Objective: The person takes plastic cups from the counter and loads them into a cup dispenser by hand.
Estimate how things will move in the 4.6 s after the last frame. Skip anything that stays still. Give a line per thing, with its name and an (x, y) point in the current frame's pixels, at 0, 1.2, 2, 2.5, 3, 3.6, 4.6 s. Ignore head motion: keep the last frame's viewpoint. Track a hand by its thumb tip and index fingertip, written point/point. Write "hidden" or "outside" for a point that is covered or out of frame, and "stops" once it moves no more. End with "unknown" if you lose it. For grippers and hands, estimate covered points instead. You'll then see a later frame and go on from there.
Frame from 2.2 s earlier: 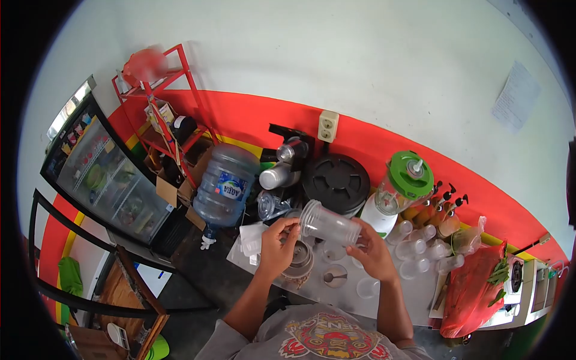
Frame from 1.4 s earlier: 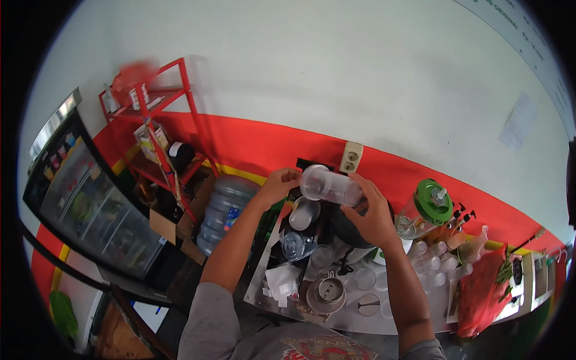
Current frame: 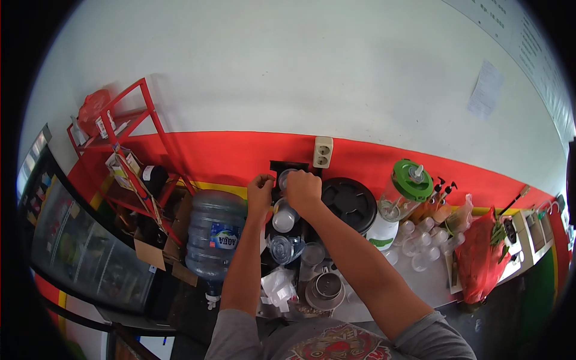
stack of clear plastic cups: (425, 258) (425, 258) (426, 257) (428, 261) (434, 264) (438, 268) (455, 268)
left hand: (270, 181)/(273, 179) (425, 270)/(429, 264) (421, 285)/(421, 272) (425, 275)/(423, 265) (431, 274)/(429, 271) (437, 284)/(426, 266) (419, 291)/(406, 272)
right hand: (284, 194)/(294, 185) (432, 277)/(431, 275) (430, 260)/(440, 244) (445, 258)/(445, 250) (450, 266)/(450, 254) (441, 271)/(446, 264) (459, 267)/(457, 263)

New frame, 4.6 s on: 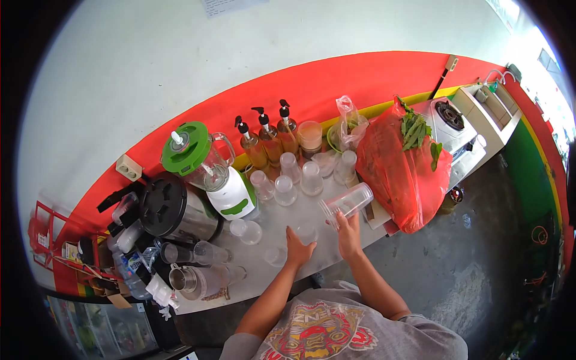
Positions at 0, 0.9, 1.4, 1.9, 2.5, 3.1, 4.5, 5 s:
stack of clear plastic cups: (347, 204) (241, 239) (166, 260) (110, 217) (107, 219) (109, 213) (123, 210) (123, 210)
clear plastic cup: (306, 234) hidden hidden hidden (288, 238) stops
left hand: (315, 243)/(289, 226) (239, 275)/(209, 238) (171, 289)/(152, 260) (103, 259)/(100, 245) (118, 223)/(118, 217) (117, 224)/(112, 211) (107, 235)/(104, 230) (140, 260)/(137, 258)
right hand: (336, 211)/(343, 200) (254, 246)/(251, 211) (170, 267)/(152, 237) (110, 226)/(102, 201) (112, 230)/(101, 211) (116, 223)/(103, 216) (116, 234)/(118, 214) (191, 242)/(195, 230)

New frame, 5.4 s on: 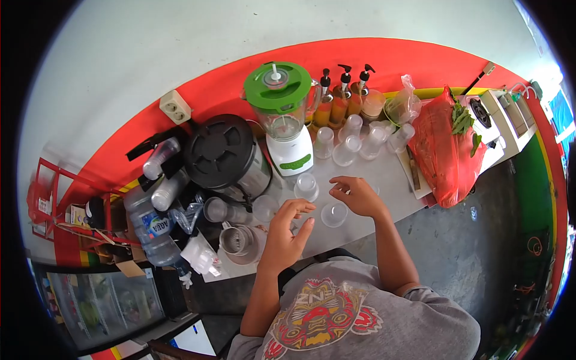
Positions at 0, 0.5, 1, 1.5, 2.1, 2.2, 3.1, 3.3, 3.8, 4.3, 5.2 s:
stack of clear plastic cups: (306, 186) (306, 186) (306, 186) (306, 186) (306, 186) (307, 186) (341, 159) (346, 166) (356, 169) (353, 171) (367, 163)
clear plastic cup: (363, 197) (365, 197) (359, 191) (344, 204) stops
left hand: (310, 220)/(311, 209) (346, 221)/(333, 199) (343, 215)/(329, 200) (331, 225)/(321, 209) (330, 217)/(313, 199) (328, 217)/(304, 200) (335, 182)/(325, 170) (339, 189)/(336, 176) (353, 200)/(350, 184) (351, 194)/(340, 183) (359, 189)/(351, 175)
right hand: (332, 192)/(333, 183) (366, 206)/(366, 183) (365, 192)/(369, 166) (342, 212)/(339, 190) (327, 189)/(324, 165) (318, 191)/(311, 166) (367, 156)/(362, 137) (374, 165)/(368, 146) (356, 188)/(350, 169) (351, 192)/(351, 168) (363, 180)/(361, 165)

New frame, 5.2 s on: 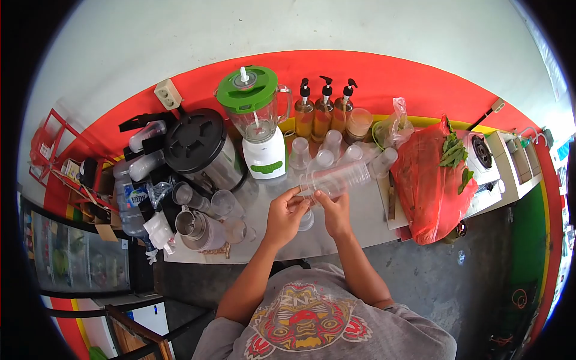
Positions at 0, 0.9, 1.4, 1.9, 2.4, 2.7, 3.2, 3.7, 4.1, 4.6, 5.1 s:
stack of clear plastic cups: (334, 180) (318, 190) (292, 193) (281, 196) (265, 186) (215, 196) (162, 200) (142, 167) (123, 143) (129, 137) (132, 136)
clear plastic cup: hidden (359, 177) (326, 200) (321, 202) stops
left hand: (308, 201)/(306, 186) (300, 204)/(296, 182) (279, 210)/(272, 188) (265, 213)/(256, 191) (241, 209)/(223, 179) (194, 210)/(175, 185) (128, 205)/(135, 182) (126, 209)/(123, 194) (118, 170)/(116, 160) (130, 157)/(125, 147) (134, 159)/(128, 146)
right hand: (316, 192)/(319, 178) (335, 185)/(343, 177) (314, 211)/(336, 197) (334, 207)/(351, 178) (276, 201)/(284, 159) (230, 221)/(224, 189) (170, 221)/(160, 192) (138, 184)/(138, 153) (124, 158)/(114, 134) (129, 148)/(120, 125) (133, 143)/(121, 138)

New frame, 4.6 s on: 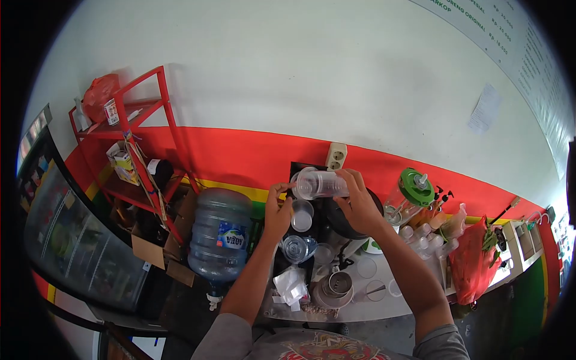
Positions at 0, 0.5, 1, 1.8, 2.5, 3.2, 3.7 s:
stack of clear plastic cups: (321, 184) (306, 181) (301, 182) (305, 186) stops
left hand: (290, 201)/(289, 188) (289, 204)/(287, 188) (287, 204)/(286, 188) (298, 234)/(298, 215) (425, 265)/(428, 261) (421, 274)/(419, 262) (419, 272)/(417, 260)
right hand: (337, 199)/(339, 171) (318, 192)/(307, 179) (307, 189)/(298, 177) (321, 217)/(327, 191) (430, 264)/(430, 260) (432, 260)/(433, 253) (417, 254)/(423, 236)

